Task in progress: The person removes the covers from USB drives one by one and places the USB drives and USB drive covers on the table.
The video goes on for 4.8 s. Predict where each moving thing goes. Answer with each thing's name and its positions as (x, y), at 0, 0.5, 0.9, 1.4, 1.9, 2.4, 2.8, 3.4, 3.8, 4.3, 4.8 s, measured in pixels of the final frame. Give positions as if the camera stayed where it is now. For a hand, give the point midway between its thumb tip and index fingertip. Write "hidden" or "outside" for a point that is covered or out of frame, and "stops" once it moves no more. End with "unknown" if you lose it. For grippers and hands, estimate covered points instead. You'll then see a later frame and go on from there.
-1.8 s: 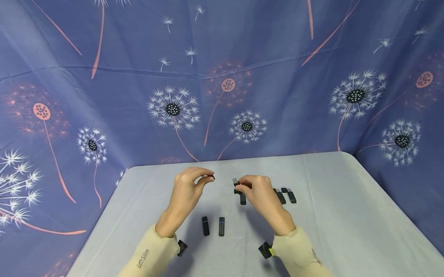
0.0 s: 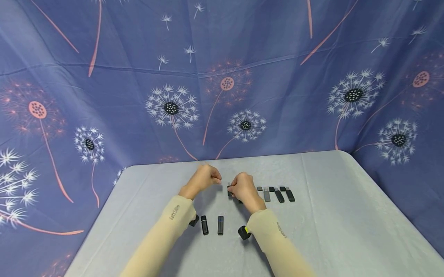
black USB cap: (220, 182) (223, 190) stops
left hand: (225, 183) (228, 189) (231, 190) (232, 189) (232, 189) (231, 186) (231, 184) (237, 194) (240, 203) (240, 218) (234, 225)
right hand: (232, 191) (233, 196) (233, 197) (233, 197) (234, 197) (241, 185) (248, 178) (253, 190) (255, 203) (260, 217) (260, 222)

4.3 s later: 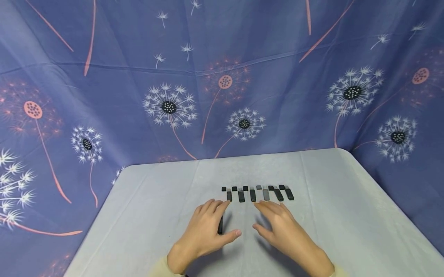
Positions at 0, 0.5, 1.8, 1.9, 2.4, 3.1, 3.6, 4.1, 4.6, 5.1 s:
black USB drive with blue band: (221, 228) (221, 228) (221, 228) (221, 228) (218, 226) (221, 222) (228, 223) (230, 220) (235, 218) (236, 220)
black USB cap: (220, 217) (220, 217) (220, 217) (220, 217) (220, 217) (220, 218) (224, 222) (224, 219) (227, 217) (229, 219)
left hand: (239, 217) (233, 224) (205, 226) (204, 226) (203, 222) (217, 215) (223, 216) (224, 216) (229, 225) (236, 225)
right hand: (259, 216) (259, 221) (239, 226) (236, 227) (226, 224) (225, 228) (230, 230) (230, 227) (234, 224) (234, 226)

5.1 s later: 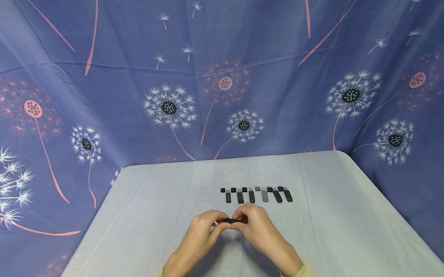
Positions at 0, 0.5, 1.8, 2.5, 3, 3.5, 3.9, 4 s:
black USB drive with blue band: (236, 221) (238, 222) (240, 223) (241, 222) (242, 219) stops
left hand: (235, 226) (240, 226) (239, 225) (240, 222) (239, 218) (242, 219) stops

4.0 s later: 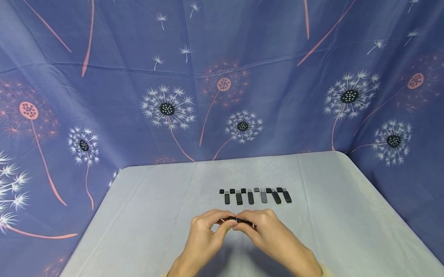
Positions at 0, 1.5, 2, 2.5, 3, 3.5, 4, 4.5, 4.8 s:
black USB drive with blue band: (243, 221) (244, 216) (246, 204) (243, 193) (237, 188) (230, 187) (225, 186) (221, 188) (218, 191)
black USB cap: (232, 219) (225, 216) (220, 209) (216, 200) (213, 191) (208, 186) stops
left hand: (241, 223) (234, 218) (228, 213) (222, 202) (219, 193) (213, 186) stops
right hand: (237, 230) (243, 223) (249, 207) (248, 195) (241, 191) (233, 187) (227, 184) (223, 187) (221, 189)

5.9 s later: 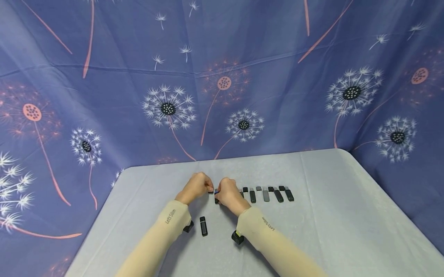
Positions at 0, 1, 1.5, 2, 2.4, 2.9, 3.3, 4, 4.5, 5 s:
left hand: (217, 191) (217, 192) (217, 191) (217, 191) (216, 187) (220, 189) (230, 206) (233, 220) (232, 225) (217, 224)
right hand: (220, 198) (222, 198) (223, 199) (223, 196) (229, 184) (233, 189) (241, 198) (251, 215) (256, 225) (255, 227)

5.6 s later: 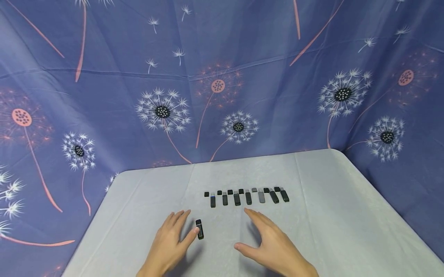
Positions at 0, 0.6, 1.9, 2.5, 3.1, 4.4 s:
right hand: (243, 228) (233, 229) (208, 233) (202, 235) (202, 235) (200, 232)

